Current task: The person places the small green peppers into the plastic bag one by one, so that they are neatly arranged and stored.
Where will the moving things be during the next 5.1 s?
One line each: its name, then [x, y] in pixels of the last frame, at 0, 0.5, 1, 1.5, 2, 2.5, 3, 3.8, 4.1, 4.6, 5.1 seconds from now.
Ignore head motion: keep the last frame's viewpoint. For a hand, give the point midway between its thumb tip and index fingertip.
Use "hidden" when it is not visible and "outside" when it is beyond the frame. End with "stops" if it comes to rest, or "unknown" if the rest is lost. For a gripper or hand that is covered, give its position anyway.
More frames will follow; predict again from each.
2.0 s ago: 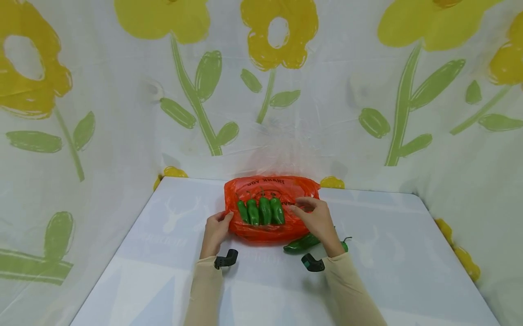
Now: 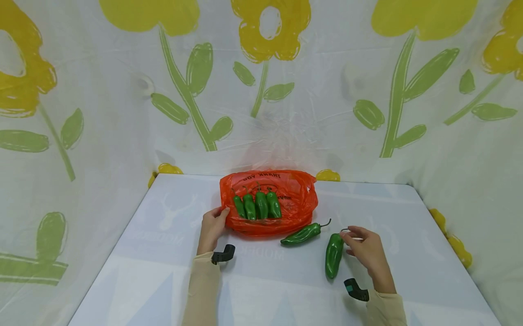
small green pepper: [333, 255] [332, 254] [333, 254] [332, 253] [332, 252] [332, 248] [333, 246] [334, 243] [333, 242] [331, 236] [324, 230]
right hand: [344, 232] [338, 238] [335, 243] [335, 243] [336, 241] [336, 238] [337, 236] [338, 233] [338, 231] [335, 224] [330, 215]

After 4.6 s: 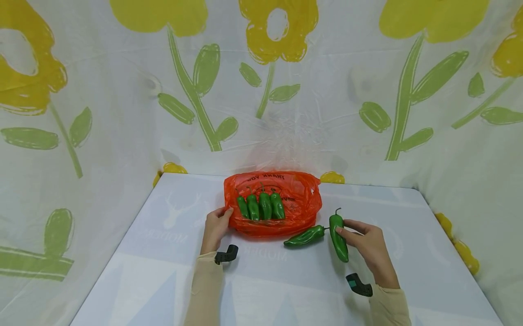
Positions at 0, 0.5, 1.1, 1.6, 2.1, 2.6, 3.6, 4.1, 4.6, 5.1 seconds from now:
small green pepper: [338, 238] [334, 230] [330, 222] [325, 216] [319, 211] [311, 209] [297, 203] [294, 202] stops
right hand: [339, 226] [334, 217] [329, 209] [326, 203] [317, 198] [309, 197] [294, 193] [292, 192] stops

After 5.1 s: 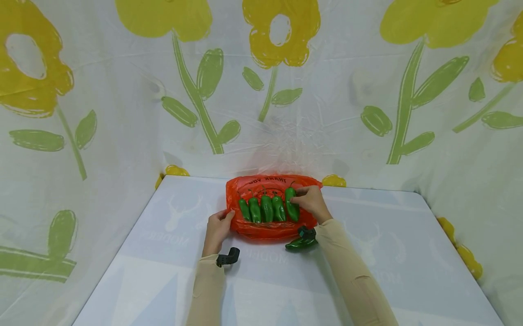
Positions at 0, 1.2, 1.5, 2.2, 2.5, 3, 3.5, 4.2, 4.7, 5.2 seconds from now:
right hand: [291, 196] [290, 203] [289, 204] [287, 205] [287, 206] [287, 206] [289, 203] [297, 196] [310, 200] [319, 205]

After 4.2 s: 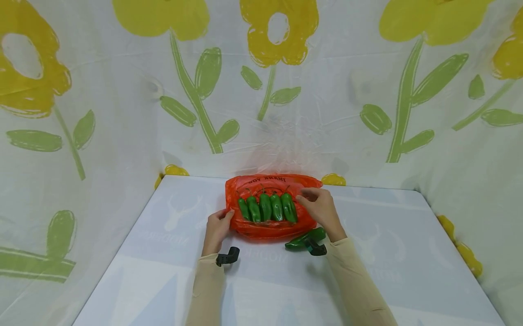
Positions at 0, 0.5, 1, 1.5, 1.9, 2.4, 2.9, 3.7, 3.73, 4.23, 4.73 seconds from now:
right hand: [297, 195] [310, 199] [318, 204] [322, 209] [322, 215] [322, 218] [323, 222] [321, 229] [321, 229] [318, 232] [316, 233]

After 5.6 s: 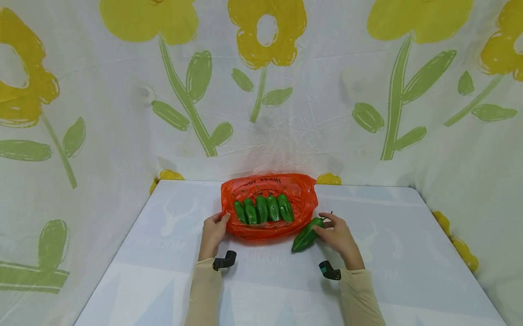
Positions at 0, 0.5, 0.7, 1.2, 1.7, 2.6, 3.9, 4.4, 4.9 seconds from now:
small green pepper: [307, 235] [311, 234] [311, 234] [313, 234] [315, 230] [315, 217] [313, 202] [308, 199] [303, 198]
right hand: [315, 222] [318, 218] [319, 221] [321, 220] [322, 218] [323, 203] [321, 188] [315, 185] [308, 184]

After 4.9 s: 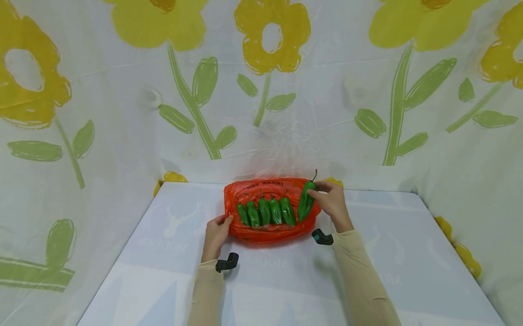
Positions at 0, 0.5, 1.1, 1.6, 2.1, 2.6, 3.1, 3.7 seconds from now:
small green pepper: [306, 201] [303, 204] [301, 206] [300, 210] stops
right hand: [311, 188] [306, 190] [301, 194] [298, 199] [295, 201] [295, 202] stops

